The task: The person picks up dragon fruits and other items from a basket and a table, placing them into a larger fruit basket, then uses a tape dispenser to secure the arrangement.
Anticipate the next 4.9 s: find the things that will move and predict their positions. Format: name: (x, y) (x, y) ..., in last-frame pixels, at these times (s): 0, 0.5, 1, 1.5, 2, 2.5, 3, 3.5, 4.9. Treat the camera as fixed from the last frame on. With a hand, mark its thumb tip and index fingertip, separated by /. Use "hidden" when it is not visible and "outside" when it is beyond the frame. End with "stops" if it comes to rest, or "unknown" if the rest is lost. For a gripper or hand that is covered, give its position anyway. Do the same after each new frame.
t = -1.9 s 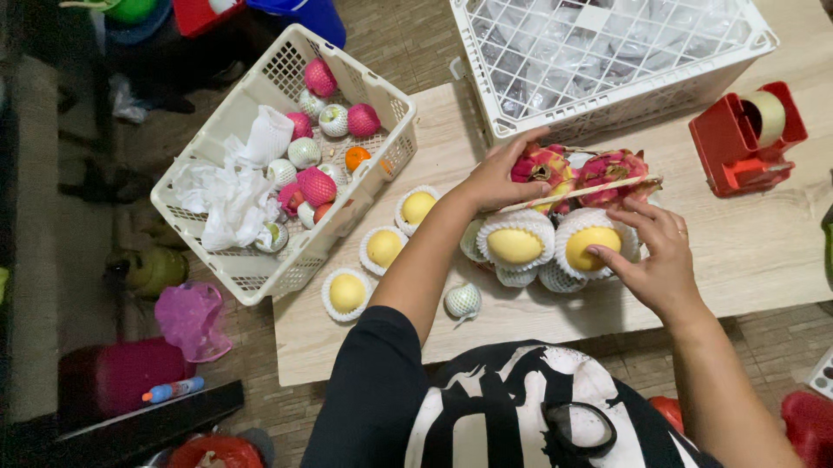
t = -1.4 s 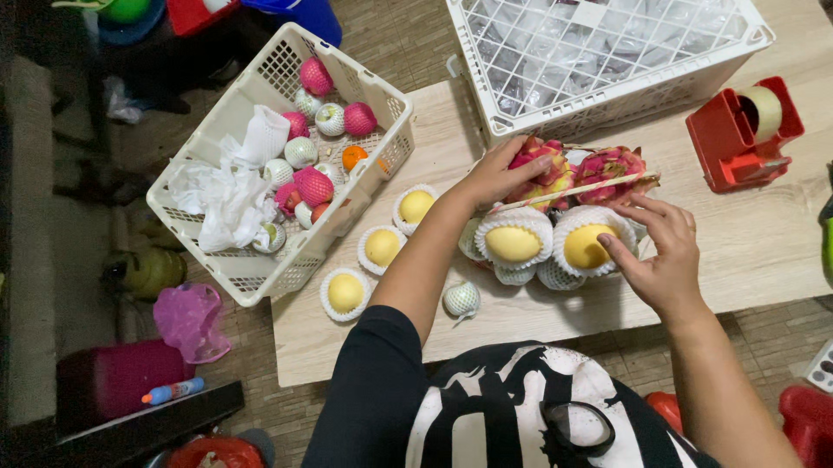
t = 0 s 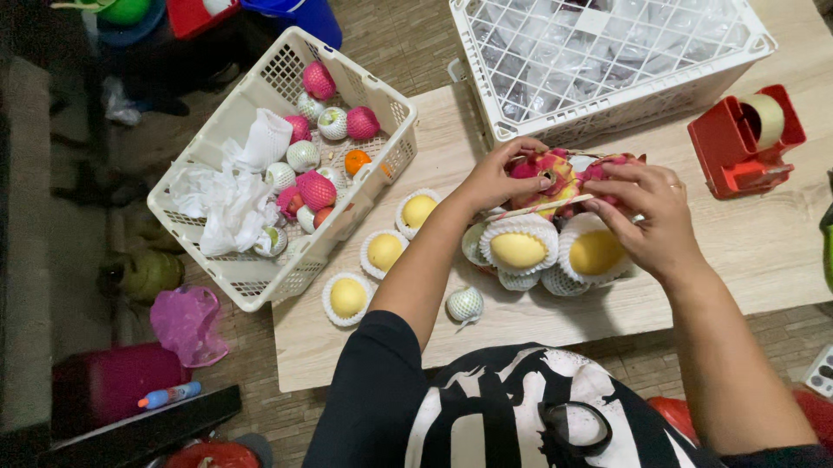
pink and yellow dragon fruit: (544, 181) (543, 180) (543, 177) (544, 179) (546, 169) (550, 154) stops
left hand: (548, 183)/(545, 152) (543, 185)/(546, 153) (544, 168)/(543, 141) (536, 157)/(542, 153) (553, 191)/(542, 133) (538, 162)/(538, 131) (532, 148)/(528, 111) (759, 228)/(755, 227) (769, 175)/(774, 181)
right hand: (591, 203)/(588, 185) (587, 198)/(584, 186) (602, 200)/(604, 176) (607, 191)/(610, 172) (630, 192)/(630, 174) (675, 205)/(675, 192) (760, 237)/(758, 231) (771, 161)/(778, 162) outside

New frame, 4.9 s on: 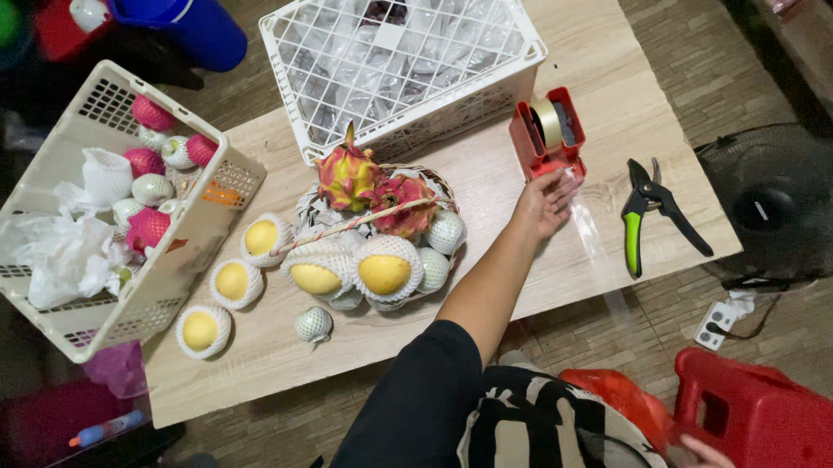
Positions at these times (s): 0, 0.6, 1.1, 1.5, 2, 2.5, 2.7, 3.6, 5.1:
pink and yellow dragon fruit: (349, 177) (349, 177) (349, 177) (349, 177) (349, 177) (349, 177) (349, 177) (349, 177) (310, 181)
strip of clear tape: (603, 270) hidden hidden hidden (371, 200) (361, 187) (366, 188) (352, 191) hidden
left hand: (562, 167)/(575, 171) (570, 191)/(573, 188) (205, 338)/(180, 323) (210, 295)/(188, 293) (256, 209)/(228, 201) (278, 206)/(252, 187) (284, 206)/(259, 193) (230, 210)/(282, 236) (245, 193)/(300, 222)

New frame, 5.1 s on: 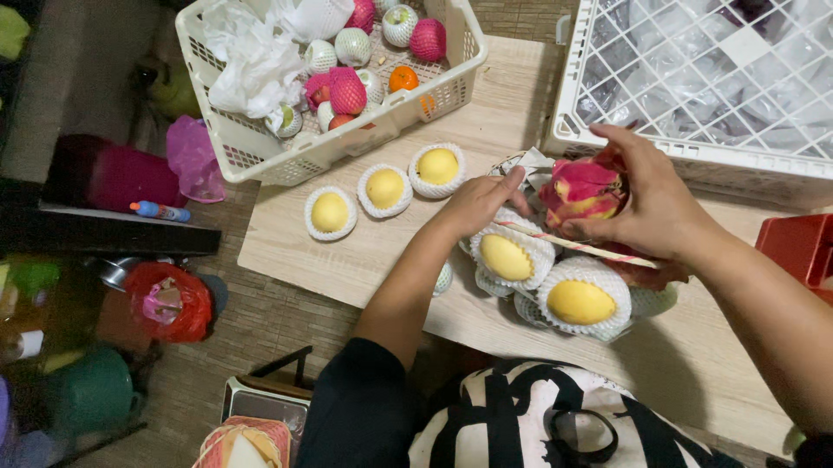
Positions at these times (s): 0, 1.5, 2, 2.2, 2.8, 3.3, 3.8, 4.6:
pink and yellow dragon fruit: (583, 195) (572, 205) (577, 204) (575, 197) (580, 205) (587, 252) (583, 302) (580, 295)
wicker basket of wrapped fruit: (566, 255) (566, 255) (566, 255) (566, 255) (583, 264) (609, 293) (609, 304) (594, 289)
left hand: (519, 169)/(526, 217) (549, 175)/(571, 154) (573, 199)/(584, 174) (567, 193)/(579, 168) (568, 195)/(577, 172) (571, 261)/(566, 229) (574, 345)/(538, 305) (542, 341)/(536, 310)
right hand: (578, 231)/(593, 129) (589, 219)/(595, 149) (538, 259)/(541, 242) (621, 295)/(687, 255) (702, 368)/(626, 309) (793, 333)/(668, 292) (772, 238)/(647, 243) (668, 378)/(650, 360)

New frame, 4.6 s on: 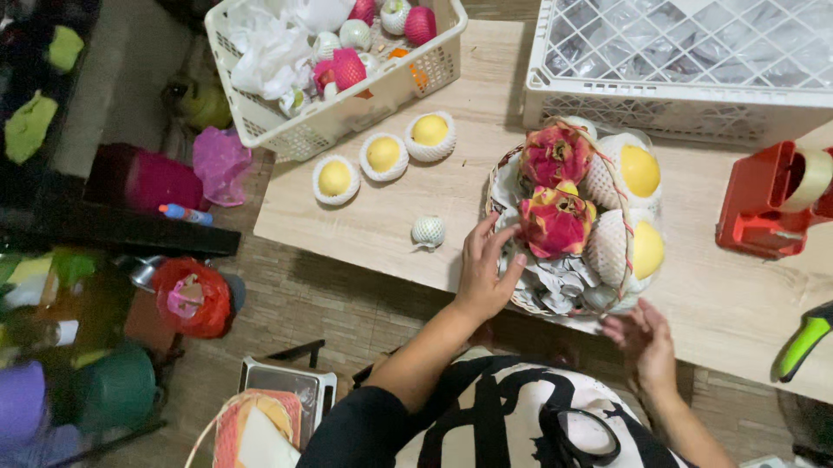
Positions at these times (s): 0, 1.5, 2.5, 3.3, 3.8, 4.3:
pink and yellow dragon fruit: (557, 220) (616, 225) (631, 230) (641, 227) (648, 223) (648, 222)
red dragon fruit: (556, 155) (556, 155) (562, 178) (551, 188) stops
wicker basket of wrapped fruit: (573, 220) (606, 208) stops
left hand: (522, 257)/(515, 229) (515, 220)/(493, 213) (570, 219)/(532, 181) (606, 250)/(606, 215) (630, 246)/(648, 222) (628, 253)/(644, 221)
right hand: (653, 311)/(637, 299) (763, 205)/(689, 203) (621, 260)/(677, 231) (631, 254)/(686, 228) (634, 254)/(691, 228) (632, 254)/(690, 221)

